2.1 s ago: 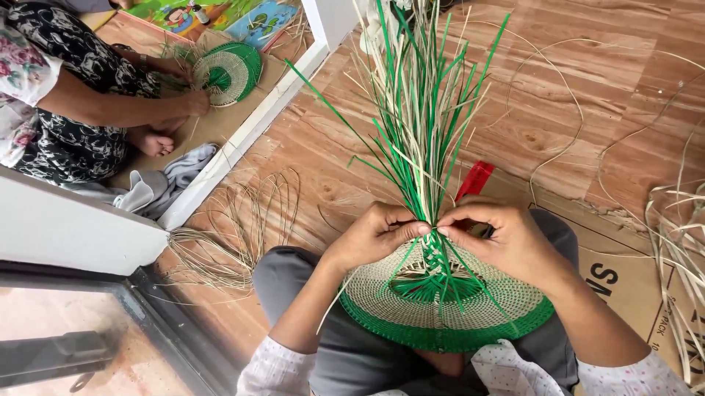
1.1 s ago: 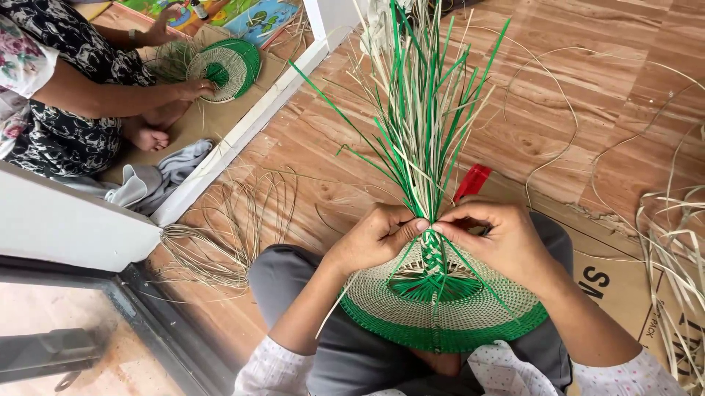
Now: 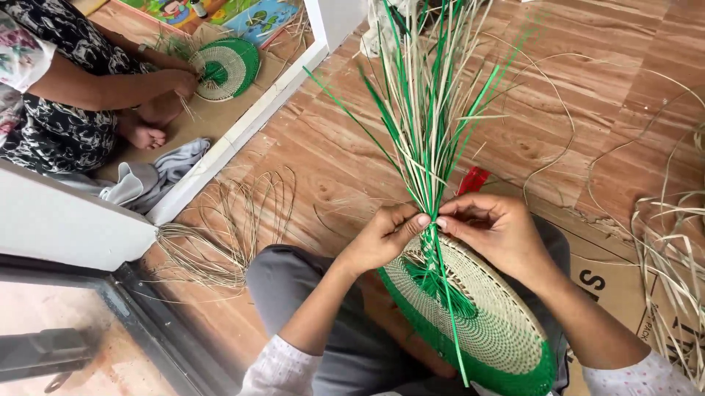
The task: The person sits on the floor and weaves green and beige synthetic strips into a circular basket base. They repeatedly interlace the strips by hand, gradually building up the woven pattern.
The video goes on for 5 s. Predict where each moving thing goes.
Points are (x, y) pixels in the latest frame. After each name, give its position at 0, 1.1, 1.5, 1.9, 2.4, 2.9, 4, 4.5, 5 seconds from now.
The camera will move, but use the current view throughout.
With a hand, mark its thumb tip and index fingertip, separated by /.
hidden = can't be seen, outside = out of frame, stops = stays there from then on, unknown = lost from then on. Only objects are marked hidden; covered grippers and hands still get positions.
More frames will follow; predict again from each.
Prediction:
green and beige woven disc with a bundle of strips: (434, 256) (437, 254) (436, 254) (436, 255) (434, 255) (431, 255) (439, 250) (442, 246) (442, 244)
left hand: (425, 217)/(418, 235) (434, 217)/(424, 234) (435, 216)/(427, 231) (431, 221)/(412, 210) (427, 218)/(406, 223) (427, 221)/(417, 226) (442, 212)/(442, 208) (445, 220)/(441, 209) (439, 223)/(438, 216)
right hand: (439, 225)/(439, 209) (448, 215)/(450, 204) (448, 220)/(444, 207) (448, 217)/(446, 211) (442, 223)/(437, 218) (442, 228)/(436, 223) (449, 212)/(447, 203) (453, 207)/(450, 198) (459, 204)/(451, 195)

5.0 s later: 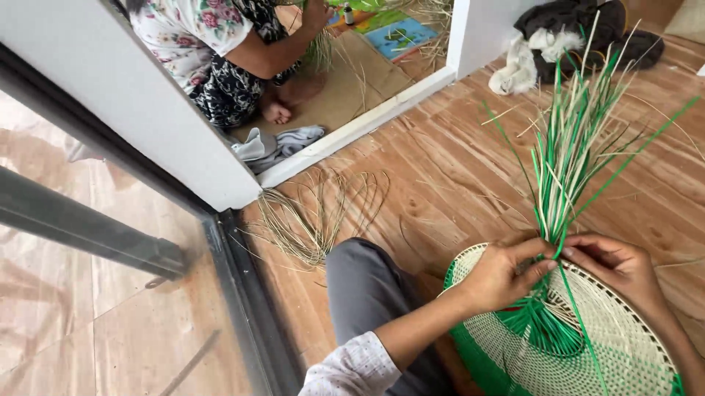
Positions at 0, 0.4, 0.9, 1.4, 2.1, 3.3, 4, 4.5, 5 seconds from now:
green and beige woven disc with a bundle of strips: (542, 288) (544, 294) (539, 301) (539, 285) (514, 296) (522, 300) (541, 301) (526, 296) (528, 304)
left hand: (554, 264)/(555, 257) (557, 273)/(560, 262) (557, 284)/(556, 277) (493, 368)/(498, 344) (526, 268)/(515, 261) (528, 269)/(516, 262) (545, 268)/(527, 265) (537, 266)/(517, 260) (541, 280)/(523, 268)
right hand: (569, 256)/(562, 244) (564, 255)/(553, 244) (553, 255)/(545, 249) (551, 255)/(547, 250) (530, 269)/(528, 257) unknown

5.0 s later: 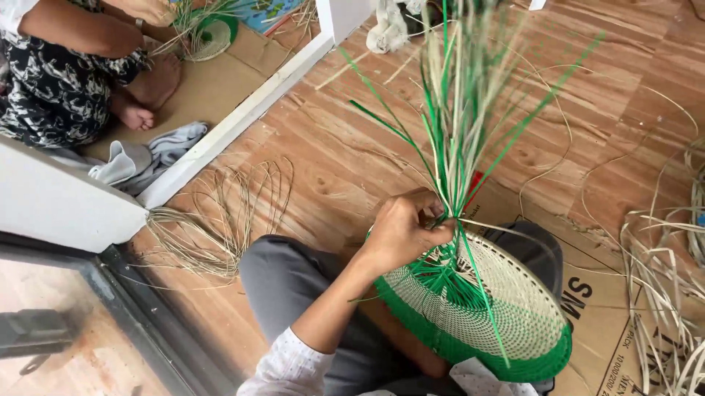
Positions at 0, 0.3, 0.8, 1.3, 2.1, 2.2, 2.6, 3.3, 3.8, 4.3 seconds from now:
green and beige woven disc with a bundle of strips: (449, 251) (460, 267) (457, 271) (452, 266) (450, 262) (449, 263) (463, 278) stops
left hand: (454, 225)/(438, 218) (459, 240)/(446, 234) (455, 246)/(452, 244) (458, 241)/(458, 243) (459, 230)/(440, 241) (460, 231)/(435, 243) (468, 247)/(447, 255) (467, 246)/(466, 259) (466, 246)/(469, 253) (467, 250)/(470, 250)

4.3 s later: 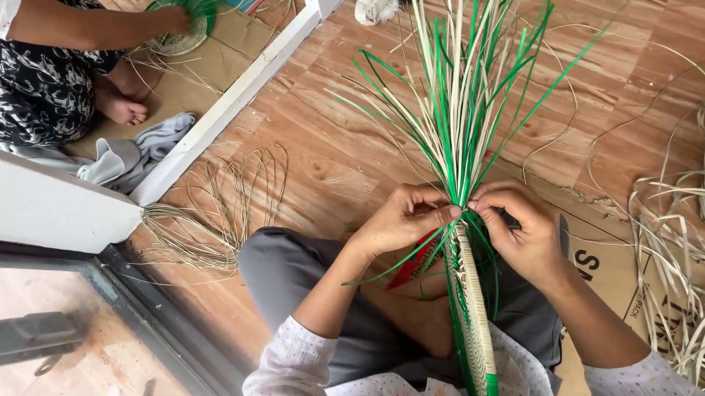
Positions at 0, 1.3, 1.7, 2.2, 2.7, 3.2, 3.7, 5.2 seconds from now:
green and beige woven disc with a bundle of strips: (458, 242) (468, 241) (469, 232) (459, 218) (441, 204) (446, 212) (443, 215) (440, 206)
left hand: (462, 215)/(466, 215) (474, 208)/(446, 222) (474, 205)/(466, 215) (458, 179)/(455, 189) (451, 157)/(437, 182) (447, 172)/(433, 199) (438, 180)/(440, 197) (438, 171)/(436, 178)
right hand: (475, 199)/(474, 209) (484, 199)/(474, 190) (493, 182)/(495, 177) (476, 188)/(474, 181) (456, 176)/(455, 169) (460, 186)/(457, 178) (456, 184)/(458, 177) (439, 182)/(438, 178)

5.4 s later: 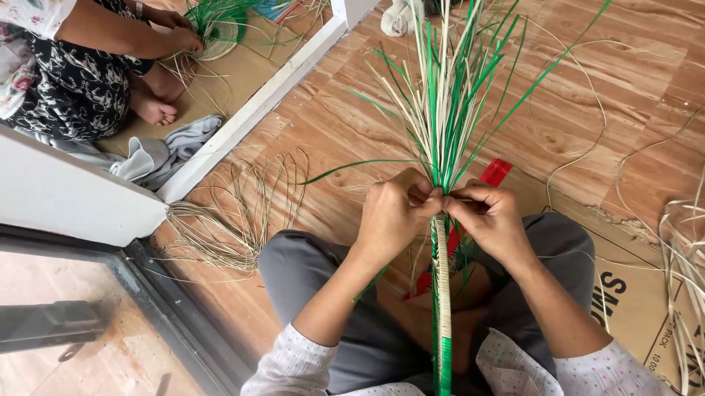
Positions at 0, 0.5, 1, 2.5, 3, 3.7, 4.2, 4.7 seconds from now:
green and beige woven disc with a bundle of strips: (439, 229) (441, 230) (438, 231) (441, 233) (432, 232) (449, 247) (468, 248) (466, 244)
left hand: (439, 195)/(429, 195) (437, 195)/(429, 192) (440, 168)/(442, 156) (438, 193)/(433, 191) (445, 195)/(445, 195) (441, 215)/(446, 209) (472, 217)/(475, 210) (473, 208)/(473, 208)
right hand: (440, 201)/(441, 197) (442, 200)/(443, 207) (441, 201)/(440, 205) (441, 204)/(441, 203) (448, 209)/(442, 209) (459, 216)/(456, 212) (484, 223)/(479, 217) (481, 222)/(485, 210)

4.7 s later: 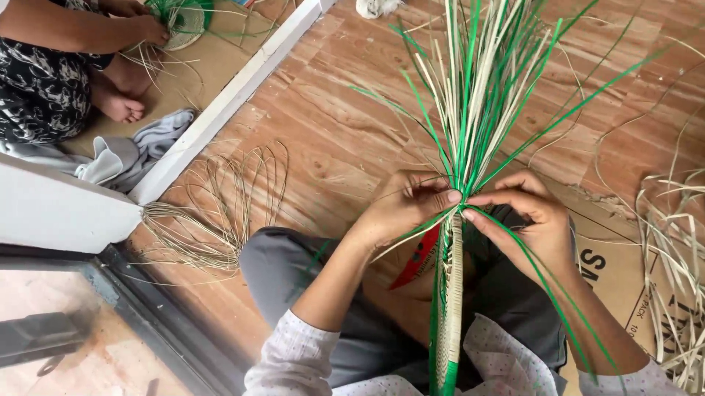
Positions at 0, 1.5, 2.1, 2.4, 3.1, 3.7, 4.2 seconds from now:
left hand: (458, 197)/(458, 196) (459, 194)/(457, 195) (460, 209)/(453, 202) (459, 199)/(447, 207) (459, 200)/(450, 201) stops
right hand: (466, 211)/(470, 199) (466, 199)/(471, 190) (473, 202)/(479, 192) (502, 197)/(495, 190) (465, 201)/(471, 184) (458, 193)/(464, 187) (460, 190)/(476, 178)

